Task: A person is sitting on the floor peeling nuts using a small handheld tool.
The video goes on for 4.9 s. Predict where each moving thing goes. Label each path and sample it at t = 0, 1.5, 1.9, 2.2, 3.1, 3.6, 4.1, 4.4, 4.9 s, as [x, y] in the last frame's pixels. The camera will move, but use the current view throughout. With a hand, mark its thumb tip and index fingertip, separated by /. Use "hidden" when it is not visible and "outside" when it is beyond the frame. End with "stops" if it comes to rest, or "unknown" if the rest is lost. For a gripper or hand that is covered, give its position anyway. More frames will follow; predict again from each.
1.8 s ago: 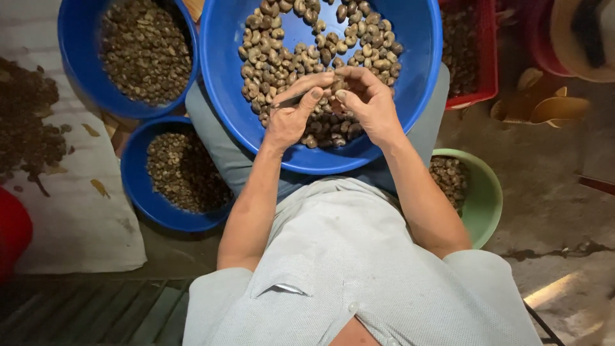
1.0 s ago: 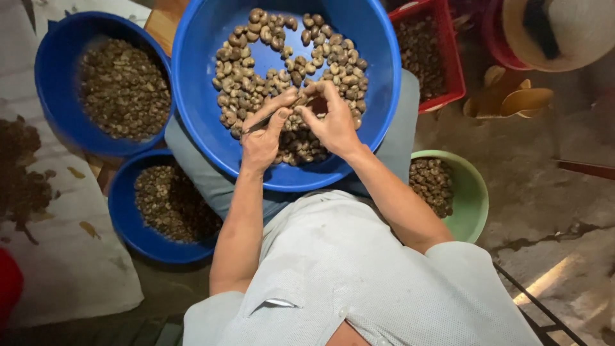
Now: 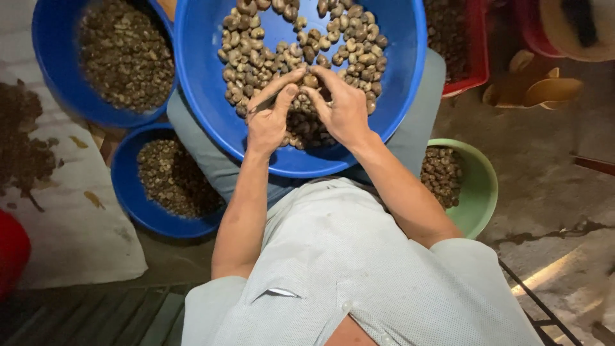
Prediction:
small dark peeling knife: [269, 102] [270, 106] [274, 105] [285, 109] [295, 104] [278, 104] [270, 109] [266, 107] [264, 106]
dark cashew nut: hidden hidden hidden hidden hidden [322, 75] [308, 74] stops
left hand: [291, 89]/[300, 74] [293, 92]/[308, 82] [298, 90]/[301, 79] [308, 95]/[307, 82] [307, 95]/[309, 82] [294, 89]/[302, 74] [290, 89]/[300, 73] [286, 89]/[298, 73] [289, 90]/[294, 76]
right hand: [306, 90]/[311, 68] [322, 84]/[311, 71] [417, 83]/[421, 67] [454, 152]/[459, 151] [333, 75]/[328, 71] [320, 85]/[319, 70] [314, 82]/[311, 69] stops

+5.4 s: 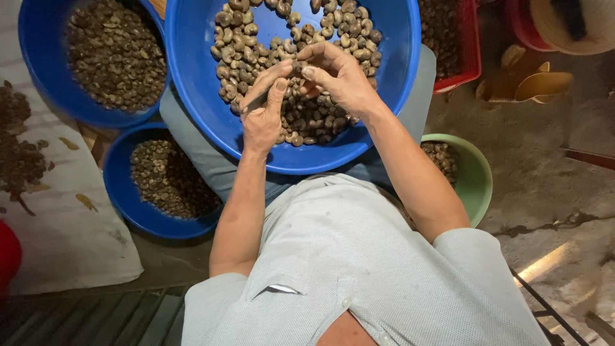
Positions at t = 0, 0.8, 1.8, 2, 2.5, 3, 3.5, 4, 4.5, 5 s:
small dark peeling knife: [258, 100] [258, 101] [261, 101] [260, 101] [256, 101] [261, 95] [268, 93] [280, 94] [280, 95] [265, 101]
dark cashew nut: [299, 67] [301, 68] [300, 69] [301, 69] [301, 68] [441, 73] hidden hidden hidden hidden
right hand: [307, 71]/[301, 58] [311, 81]/[302, 60] [303, 74]/[298, 58] [303, 75]/[297, 59] [306, 72]/[299, 60] [431, 81]/[443, 66] [445, 134]/[456, 128] [360, 84]/[364, 80] [346, 102]/[341, 85] [312, 75]/[310, 55]

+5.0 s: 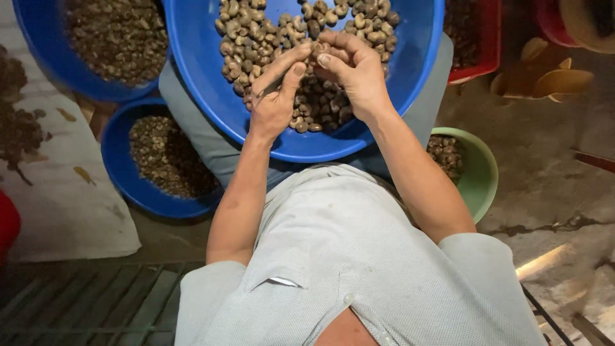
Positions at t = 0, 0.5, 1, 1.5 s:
small dark peeling knife: [275, 85] [277, 85] [270, 84] [263, 81]
right hand: [325, 59]/[325, 37] [315, 72]/[320, 54] [318, 70]/[321, 50] [324, 67]/[327, 52]

